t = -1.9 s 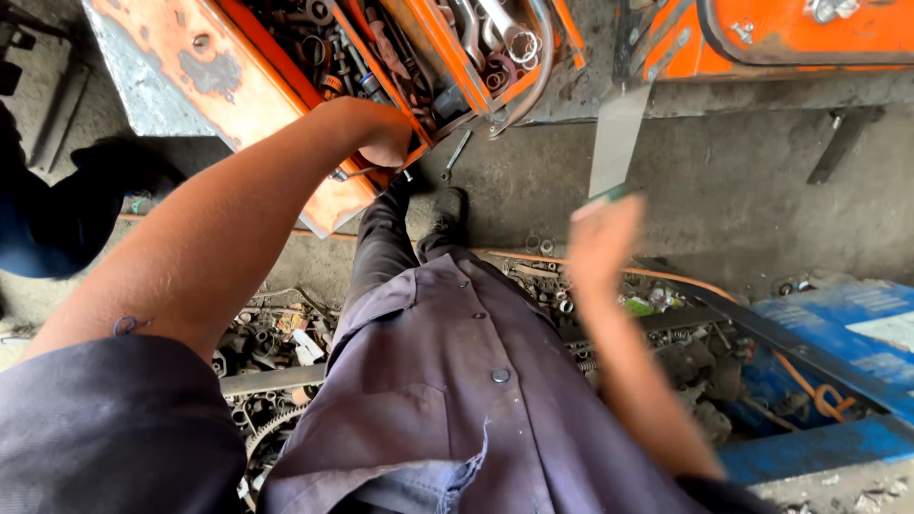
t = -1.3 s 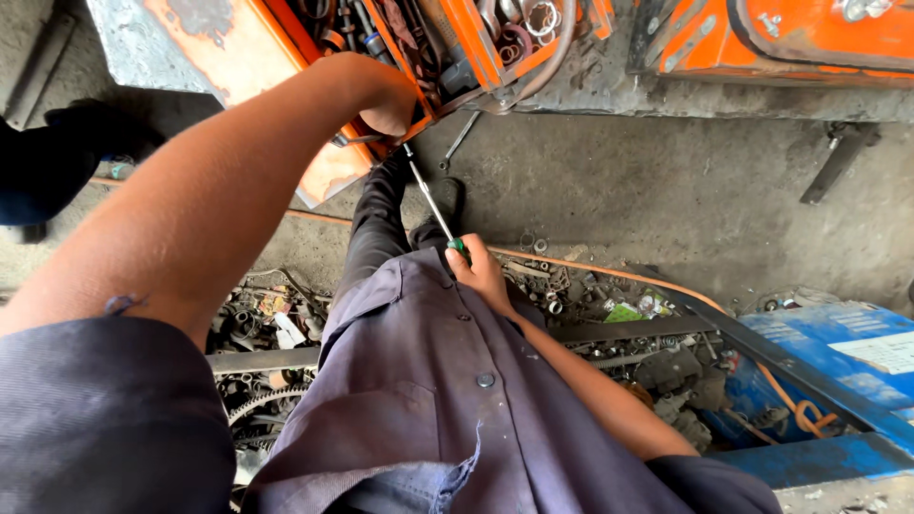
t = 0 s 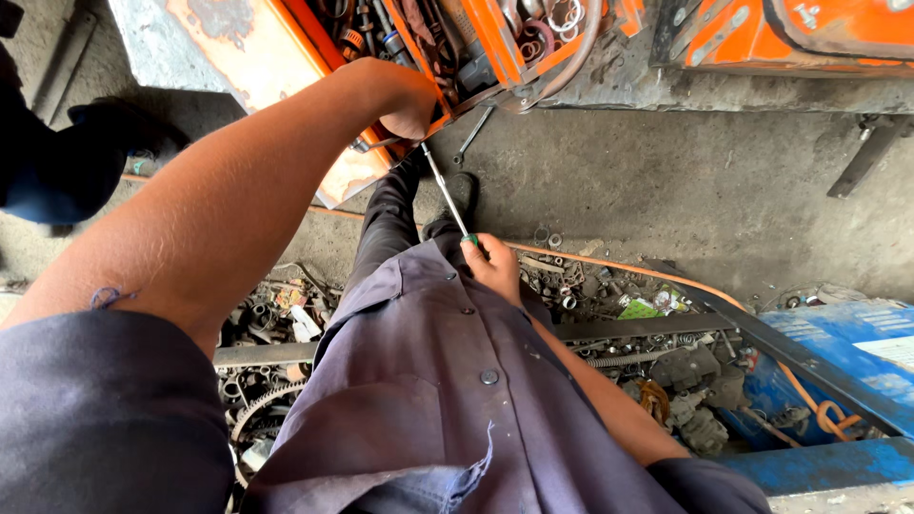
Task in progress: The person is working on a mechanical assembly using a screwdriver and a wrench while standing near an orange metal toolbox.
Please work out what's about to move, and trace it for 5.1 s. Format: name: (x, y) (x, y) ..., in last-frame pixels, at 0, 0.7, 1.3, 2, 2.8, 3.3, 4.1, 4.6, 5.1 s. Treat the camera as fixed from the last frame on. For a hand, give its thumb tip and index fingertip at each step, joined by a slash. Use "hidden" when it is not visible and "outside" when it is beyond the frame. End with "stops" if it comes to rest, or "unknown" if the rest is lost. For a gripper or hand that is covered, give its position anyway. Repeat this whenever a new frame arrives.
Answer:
right hand: (464, 243)/(465, 244) (460, 238)/(453, 260) (455, 241)/(457, 251) (461, 234)/(468, 237) (463, 232)/(452, 248) (455, 236)/(447, 252) (461, 229)/(466, 233) stops

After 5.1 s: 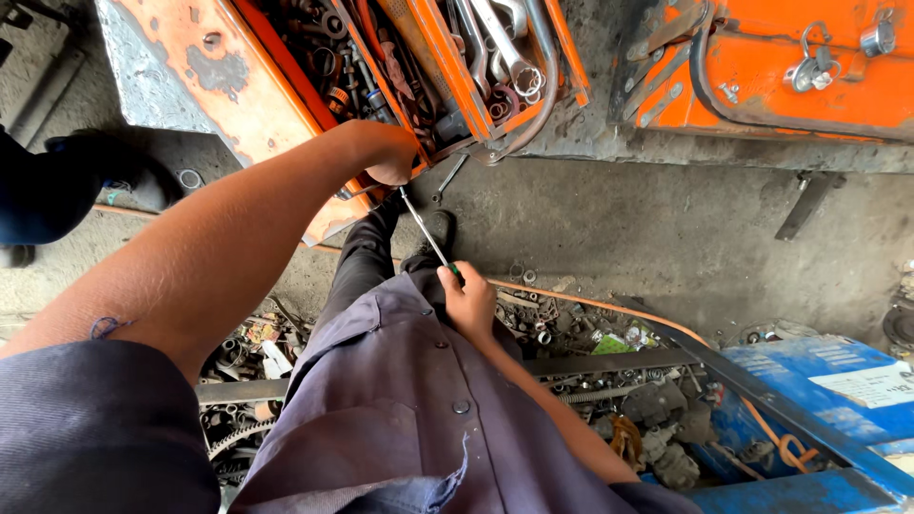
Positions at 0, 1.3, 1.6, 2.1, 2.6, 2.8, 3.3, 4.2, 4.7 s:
right hand: (442, 269)/(449, 273) (446, 271)/(433, 288) (441, 268)/(446, 272) (438, 269)/(443, 270) (440, 268)/(443, 270) (439, 273)/(423, 288) (442, 268)/(427, 285) (435, 270)/(434, 280) (429, 275)/(441, 280)

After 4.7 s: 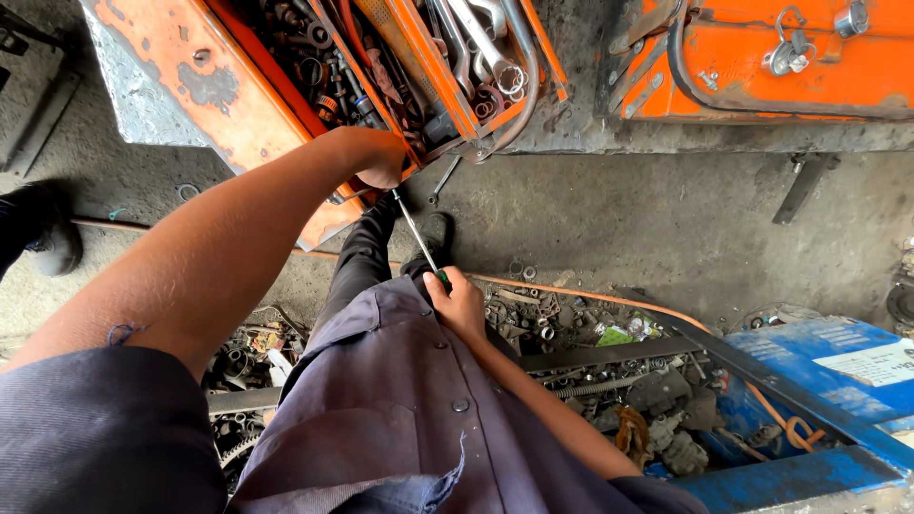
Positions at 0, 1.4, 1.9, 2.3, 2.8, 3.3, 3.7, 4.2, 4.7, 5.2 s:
right hand: (427, 275)/(439, 280) (433, 273)/(433, 270) (426, 273)/(426, 280) (428, 271)/(418, 280) (426, 269)/(428, 271) (431, 267)/(439, 265) (424, 276)/(416, 288) (423, 266)/(419, 273) (431, 265)/(442, 270) (433, 268)/(424, 286)

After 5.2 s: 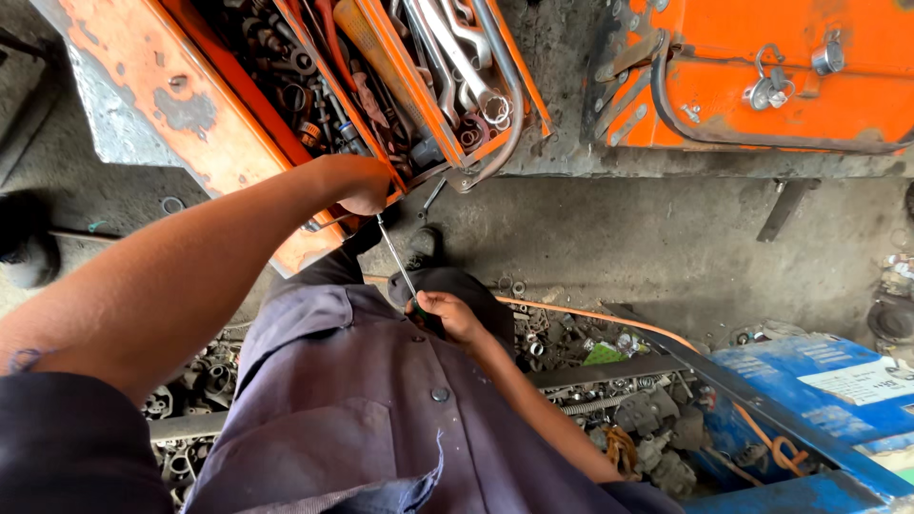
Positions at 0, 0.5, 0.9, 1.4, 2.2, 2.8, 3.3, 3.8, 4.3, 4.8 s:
green-handled screwdriver: (406, 276) (406, 267) (401, 273) (407, 270) (403, 272) (425, 257) (409, 265) (434, 258) (413, 261) (447, 250)
left hand: (366, 201)/(354, 205) (366, 215)/(362, 205) (365, 207)/(350, 207) (366, 205)/(358, 204) (369, 205)/(360, 205) (372, 207)/(361, 205) (361, 217)/(357, 208) (356, 224)/(352, 219) (321, 230)/(329, 229) (336, 219)/(333, 201)
right hand: (420, 294)/(410, 311) (414, 296)/(426, 294) (415, 298)/(403, 311) (413, 291)/(417, 294) (414, 292)/(405, 306) (430, 269)/(414, 283) (419, 291)/(425, 299) (440, 284)/(449, 294) (422, 285)/(434, 291) (424, 275)/(437, 286)

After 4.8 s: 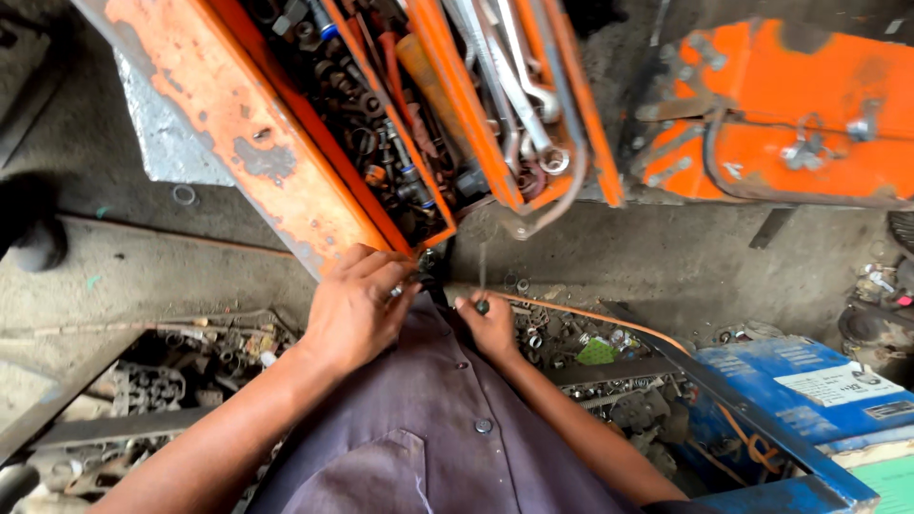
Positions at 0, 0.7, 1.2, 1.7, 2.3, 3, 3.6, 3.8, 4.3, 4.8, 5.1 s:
green-handled screwdriver: (481, 280) (458, 248) (461, 252) (463, 258) (473, 272) (455, 279) (436, 294) stops
small steel combination wrench: (410, 280) (392, 233) (383, 219) (388, 194) (371, 183) (368, 234) (379, 240) (384, 242) (386, 244) (391, 253) (399, 263)
left hand: (413, 289)/(410, 272) (403, 304)/(414, 275) (403, 303)/(413, 273) (402, 289)/(420, 259) (408, 281)/(404, 261) (386, 261)/(383, 244) (381, 234)/(375, 237) (386, 236)/(379, 244) (392, 239)/(374, 245) (391, 248)/(385, 254) (402, 262)/(393, 270)
right hand: (459, 305)/(471, 314) (436, 264)/(439, 266) (438, 269)/(439, 271) (434, 272)/(437, 276) (441, 284)/(443, 287) (447, 303)/(453, 296) (447, 320)/(454, 314) (446, 316)/(452, 319) (449, 308)/(445, 315) stops

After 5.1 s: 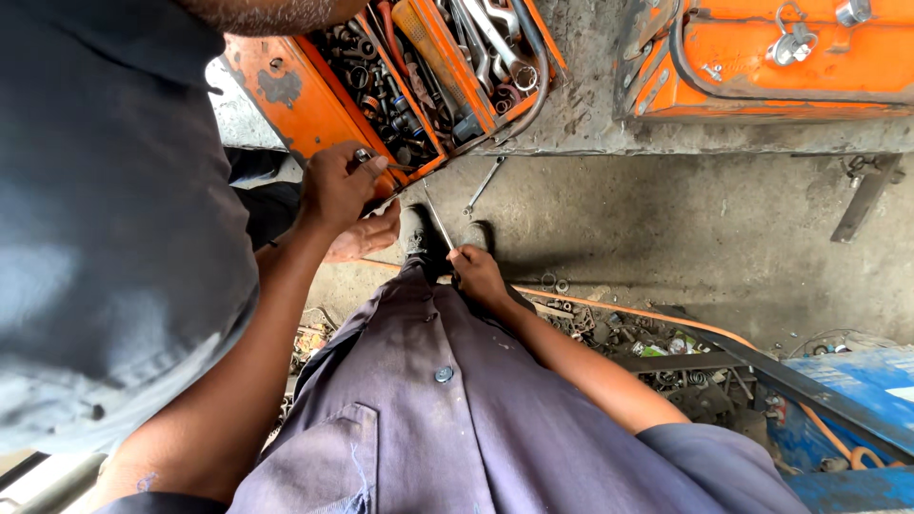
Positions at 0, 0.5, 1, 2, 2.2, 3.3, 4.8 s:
left hand: (383, 160)/(378, 172) (383, 153)/(368, 160) (406, 195)/(402, 192) (436, 204)/(438, 197) (426, 204)/(428, 200) (431, 202)/(435, 202) (433, 195)/(438, 199)
right hand: (453, 253)/(449, 262) (452, 255)/(450, 263) (451, 258)/(450, 264) (454, 260)/(454, 268) (448, 272)/(457, 268) (465, 263)/(452, 278) (460, 258)/(469, 268)

